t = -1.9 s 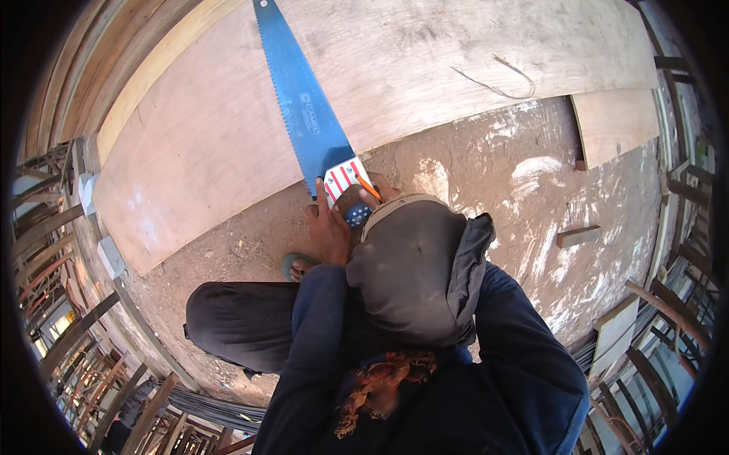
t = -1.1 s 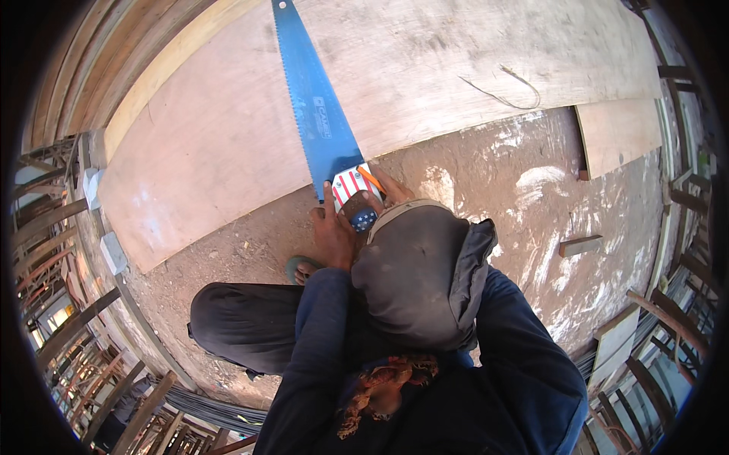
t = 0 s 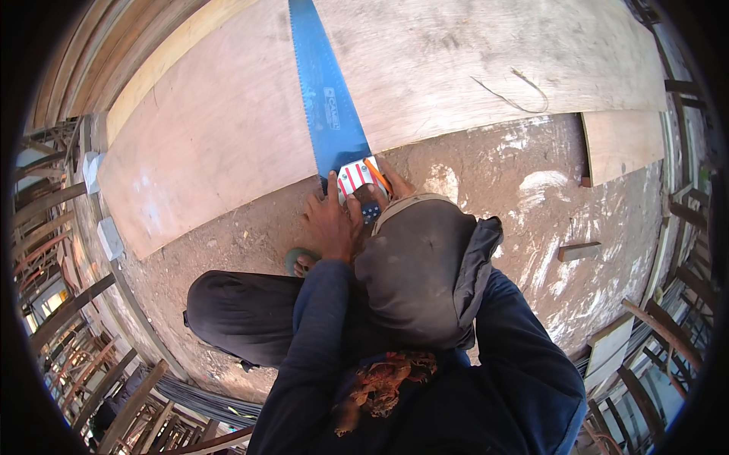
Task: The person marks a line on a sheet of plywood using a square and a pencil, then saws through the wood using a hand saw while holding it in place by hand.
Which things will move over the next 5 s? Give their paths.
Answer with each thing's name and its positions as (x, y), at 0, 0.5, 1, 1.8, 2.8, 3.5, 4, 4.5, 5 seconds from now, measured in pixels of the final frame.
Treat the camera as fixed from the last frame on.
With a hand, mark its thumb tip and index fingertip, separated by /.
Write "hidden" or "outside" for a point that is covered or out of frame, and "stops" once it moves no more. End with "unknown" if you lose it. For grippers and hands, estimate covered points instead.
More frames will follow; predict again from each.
blue hand saw with flag-patterned handle: (335, 123) (338, 120) (338, 124) (344, 110) (346, 111) (349, 112) (355, 101) (344, 101) (334, 102)
orange carpenter pencil: (377, 175) (380, 175) (381, 174) (403, 28) (404, 132) (337, 15) outside (381, 60) (478, 121)
left hand: (348, 200)/(333, 174) (342, 124)/(337, 87) (338, 124)/(335, 73) (343, 127)/(329, 55) (342, 122)/(329, 52) (345, 124)/(331, 54) (355, 128)/(341, 58) (347, 126)/(332, 55) (331, 125)/(293, 77)
right hand: (373, 185)/(381, 158) (374, 186)/(384, 159) (374, 185)/(385, 159) (396, 34)/(388, 41) (386, 153)/(392, 150) (343, 48)/(351, 46) outside (408, 93)/(412, 81) (401, 194)/(407, 183)

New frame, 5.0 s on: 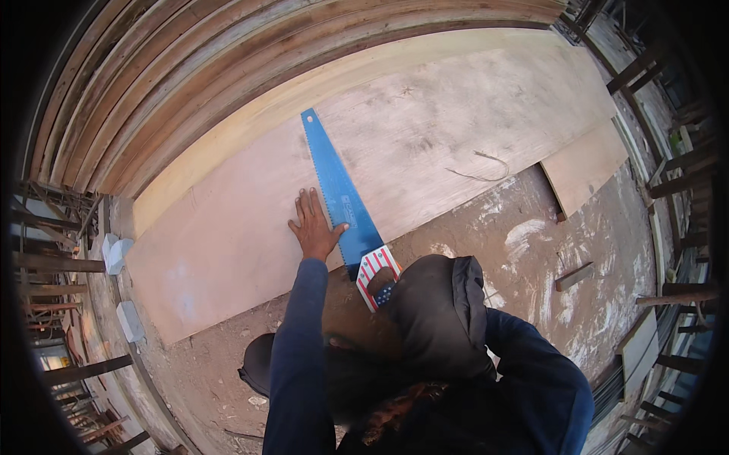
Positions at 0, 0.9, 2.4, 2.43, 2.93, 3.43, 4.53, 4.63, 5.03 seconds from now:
blue hand saw with flag-patterned handle: (346, 207) (526, 187) (550, 199) (552, 198) (409, 128) (348, 145) (348, 155) (347, 156) (342, 151)
orange carpenter pencil: (455, 201) (537, 240) hidden hidden hidden (549, 270) stops
long pinkish plywood panel: (367, 168) (367, 168) (367, 168) (367, 168) (367, 168) (367, 168) (344, 170) stops
left hand: (346, 226)/(312, 189) (262, 208)/(252, 201) (289, 198)/(264, 194) (293, 202)/(266, 191) (322, 212)/(318, 158) (331, 214)/(323, 160) (314, 116)/(306, 129) stops
right hand: (409, 273)/(412, 264) (527, 247)/(523, 253) (563, 254)/(560, 245) (569, 252)/(565, 243) (467, 180)/(471, 182) (382, 206)/(389, 173) (380, 222)/(384, 188) (379, 224)/(383, 187) (377, 216)/(379, 177)

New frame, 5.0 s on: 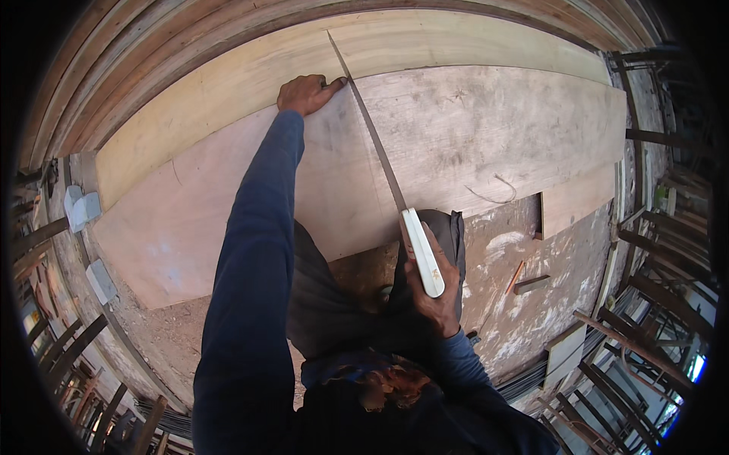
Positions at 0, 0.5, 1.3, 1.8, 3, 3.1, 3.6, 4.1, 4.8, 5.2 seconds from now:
blue hand saw with flag-patterned handle: (388, 173) (373, 120) (397, 184) (382, 148) (386, 164) (388, 167) (384, 168) (380, 143) (384, 171) (366, 124)
long pinkish plywood panel: (364, 159) (362, 161) (371, 159) (369, 160) (370, 170) (371, 173) (367, 167) (372, 167) (367, 172) (364, 174)
left hand: (348, 81)/(322, 93) (342, 82)/(321, 92) (348, 81)/(323, 86) (347, 80)/(321, 90) (324, 103)/(284, 99) (321, 106)/(282, 101) (316, 109)/(282, 100) (325, 103)/(290, 103) (321, 111)/(284, 107) unknown
right hand: (415, 261)/(427, 224) (394, 198)/(406, 159) (424, 276)/(437, 240) (412, 237)/(419, 197) (404, 243)/(415, 206) (407, 247)/(421, 209) (401, 253)/(415, 217) (402, 232)/(414, 192) (403, 256)/(415, 218) (386, 206)/(397, 165)

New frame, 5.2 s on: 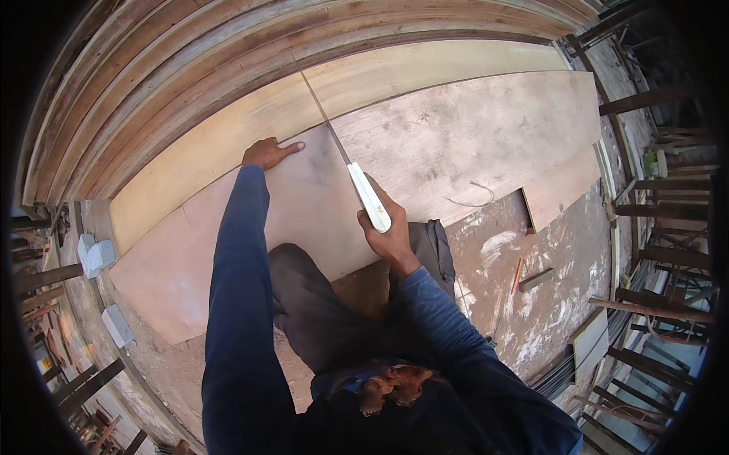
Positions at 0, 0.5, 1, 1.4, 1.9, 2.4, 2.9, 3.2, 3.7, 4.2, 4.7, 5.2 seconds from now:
blue hand saw with flag-patterned handle: (342, 150) (340, 141) (353, 164) (383, 234) (413, 270) (409, 278) (415, 283) (418, 291) (436, 342) stops
long pinkish plywood panel: (347, 192) (343, 195) (348, 195) (354, 235) (377, 246) (384, 239) (373, 237) (372, 237) (382, 229) (377, 239) (378, 248) (380, 245)
right hand: (369, 217)/(373, 180) (363, 200)/(365, 164) (375, 233)/(381, 198) (411, 310)/(423, 279) (425, 339)/(447, 302) (414, 337)/(430, 306) (423, 336)/(437, 314) (423, 340)/(439, 318) (451, 394)/(462, 379) stops

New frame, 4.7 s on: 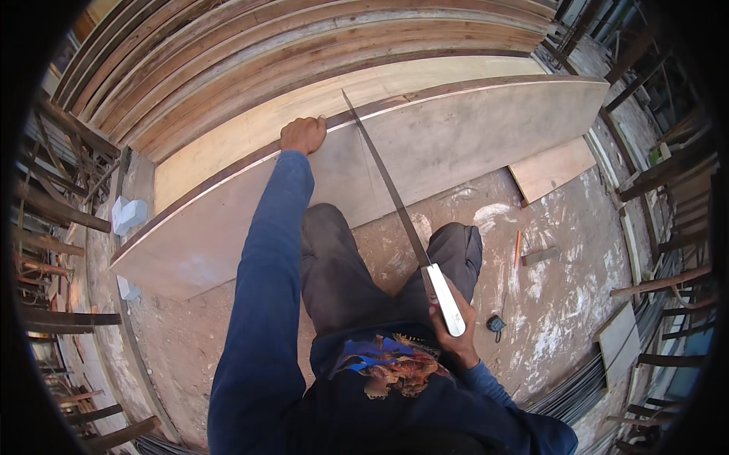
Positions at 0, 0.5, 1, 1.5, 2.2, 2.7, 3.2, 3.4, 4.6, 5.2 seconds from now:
blue hand saw with flag-patterned handle: (408, 225) (409, 224) (405, 222) (409, 221) (381, 121) (381, 125) (381, 121) (379, 149) (394, 207) (387, 137)
right hand: (434, 301)/(440, 269) (440, 308)/(445, 278) (436, 306)/(440, 276) (438, 299)/(443, 271) (402, 188)/(409, 160) (406, 190)/(411, 164) (405, 185)/(410, 157) (408, 227)/(413, 198) (425, 288)/(429, 260) (412, 203)/(417, 175)

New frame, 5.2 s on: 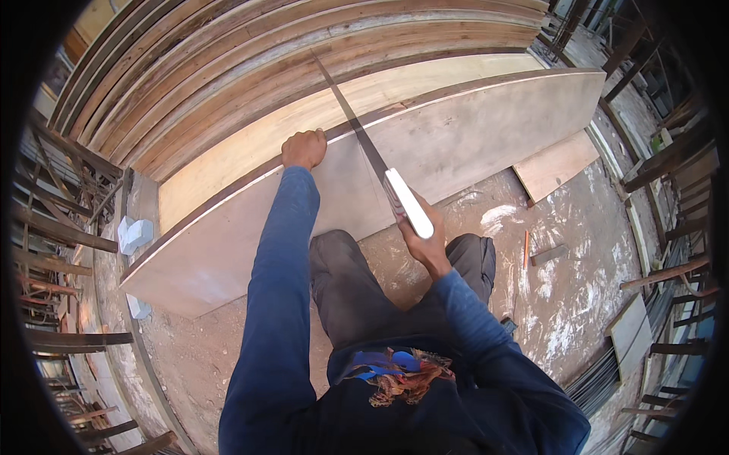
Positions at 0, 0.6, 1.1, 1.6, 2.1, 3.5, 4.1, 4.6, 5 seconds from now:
blue hand saw with flag-patterned handle: (372, 154) (353, 126) (355, 121) (356, 125) (350, 109) (381, 206) (368, 132) (369, 153) (400, 240)
left hand: (321, 131)/(314, 146) (313, 125)/(305, 140) (318, 129)/(309, 144) (319, 131)/(310, 146) (321, 131)/(312, 146) (302, 131)/(294, 143) (319, 128)/(310, 141) (317, 130)/(309, 145) (309, 134)/(302, 150)
right hand: (404, 219)/(407, 190) (380, 185)/(383, 157) (384, 187)/(387, 157) (385, 183)/(388, 152) (380, 174)/(384, 149) (415, 277)/(418, 249) (390, 207)/(394, 180) (402, 228)/(405, 200) (433, 313)/(436, 285)

